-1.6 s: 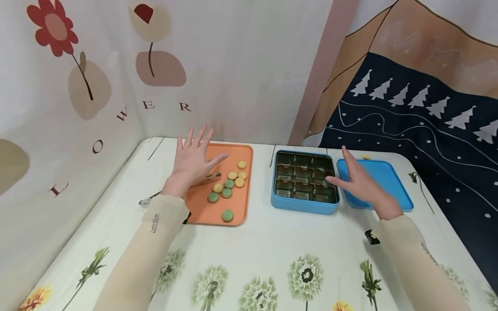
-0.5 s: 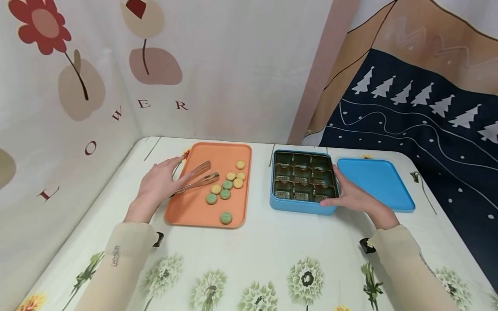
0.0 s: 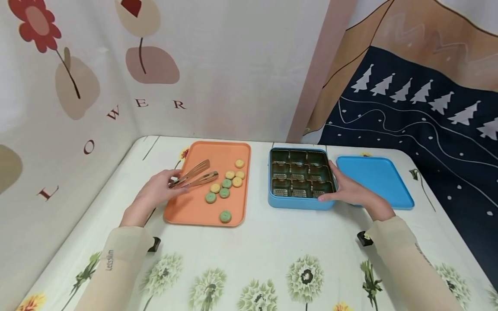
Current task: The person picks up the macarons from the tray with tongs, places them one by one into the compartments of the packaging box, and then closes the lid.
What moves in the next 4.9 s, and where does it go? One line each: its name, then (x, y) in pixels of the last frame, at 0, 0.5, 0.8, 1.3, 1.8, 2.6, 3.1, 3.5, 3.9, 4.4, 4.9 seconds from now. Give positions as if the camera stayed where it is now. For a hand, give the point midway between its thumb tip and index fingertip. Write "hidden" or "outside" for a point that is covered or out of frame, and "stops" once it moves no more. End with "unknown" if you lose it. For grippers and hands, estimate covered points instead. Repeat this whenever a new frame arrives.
metal tongs: (191, 180) (190, 180) (187, 178) (184, 188) (182, 197) (185, 201) (185, 196) (188, 192) (191, 189) (202, 181) (216, 179)
blue compartment box: (301, 178) (300, 178) (299, 178) (298, 177) (295, 177) hidden hidden (292, 177) stops
green macaron: (210, 198) (210, 198) (210, 198) (210, 198) (210, 198) (210, 199) (209, 194) (211, 187) (213, 184) (225, 176) (238, 173)
left hand: (178, 180) (175, 186) (171, 184) (169, 194) (169, 202) (171, 205) (169, 202) (171, 198) (173, 195) (184, 188) (196, 184)

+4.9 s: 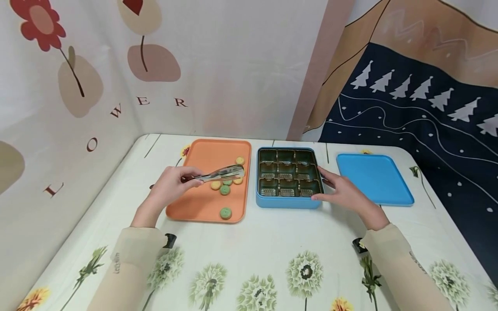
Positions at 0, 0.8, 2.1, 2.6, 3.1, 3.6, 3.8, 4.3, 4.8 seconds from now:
metal tongs: (213, 175) (234, 172) (266, 176) (276, 177) (283, 180) stops
green macaron: (237, 170) (257, 167) (290, 173) (300, 175) (307, 178) (306, 180) (306, 181) hidden hidden
left hand: (196, 181) (218, 177) (249, 180) (259, 181) (266, 183) stops

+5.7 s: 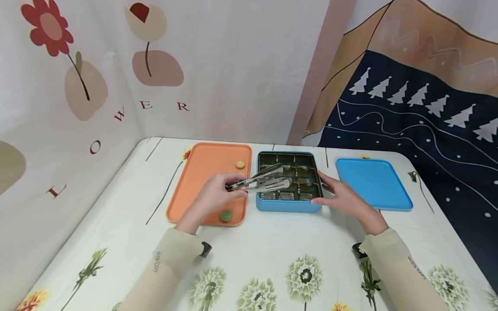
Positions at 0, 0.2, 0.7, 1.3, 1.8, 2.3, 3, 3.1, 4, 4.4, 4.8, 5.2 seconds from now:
metal tongs: (258, 181) (249, 182) (225, 188) (210, 200) (210, 205) (207, 210) (205, 214) (205, 215) (202, 207) (204, 202) (210, 194) (222, 189)
green macaron: (226, 216) (226, 216) (226, 216) (226, 216) (226, 216) (226, 216) (226, 216) (226, 216) (223, 204) (225, 198) (230, 190) (242, 187)
left hand: (242, 187) (234, 188) (213, 195) (196, 206) (195, 210) (193, 215) (192, 218) (191, 219) (188, 213) (190, 206) (196, 199) (207, 194)

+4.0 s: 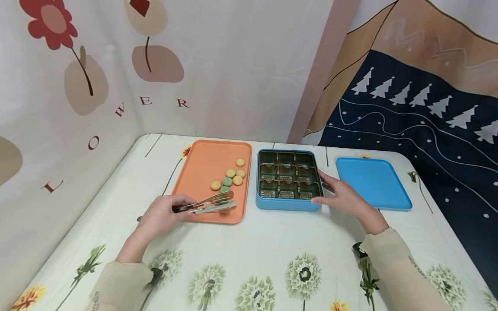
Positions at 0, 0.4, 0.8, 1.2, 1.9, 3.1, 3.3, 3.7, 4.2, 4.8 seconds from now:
metal tongs: (202, 206) (204, 201) (211, 192) (222, 188) (246, 184) (269, 184) (270, 184) (270, 184) (266, 182) (248, 180)
green macaron: (223, 203) (225, 197) (231, 189) (242, 186) (265, 184) (286, 187) (286, 189) (287, 195) stops
left hand: (189, 211) (191, 205) (196, 197) (208, 193) (230, 188) (252, 187) (252, 188) (253, 187) (249, 185) (231, 184)

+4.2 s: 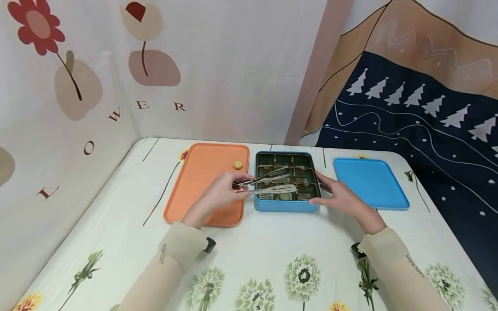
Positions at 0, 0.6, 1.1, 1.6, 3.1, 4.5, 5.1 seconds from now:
metal tongs: (263, 183) (246, 181) (208, 173) (197, 178) (181, 193) (186, 183) (194, 179)
yellow macaron: (213, 187) (213, 187) (213, 187) (213, 187) (213, 187) (216, 175) (225, 172)
left hand: (246, 187) (229, 186) (193, 185) (180, 189) (159, 200) (163, 192) (171, 188)

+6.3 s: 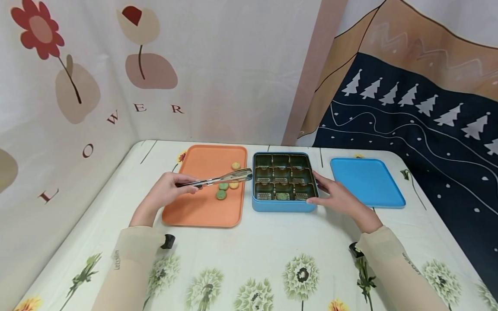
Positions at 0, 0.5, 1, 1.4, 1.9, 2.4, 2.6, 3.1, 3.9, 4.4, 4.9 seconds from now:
metal tongs: (216, 181) (223, 183) (230, 185) (232, 185) (232, 183) (221, 180) (215, 179) (203, 182) (192, 189) (190, 192) (188, 195)
yellow macaron: (246, 175) (253, 179) (261, 182) (263, 184) (262, 197) stops
left hand: (191, 187) (200, 189) (205, 189) (209, 190) (208, 189) (198, 185) (193, 185) (181, 189) (170, 196) (167, 200) (166, 203)

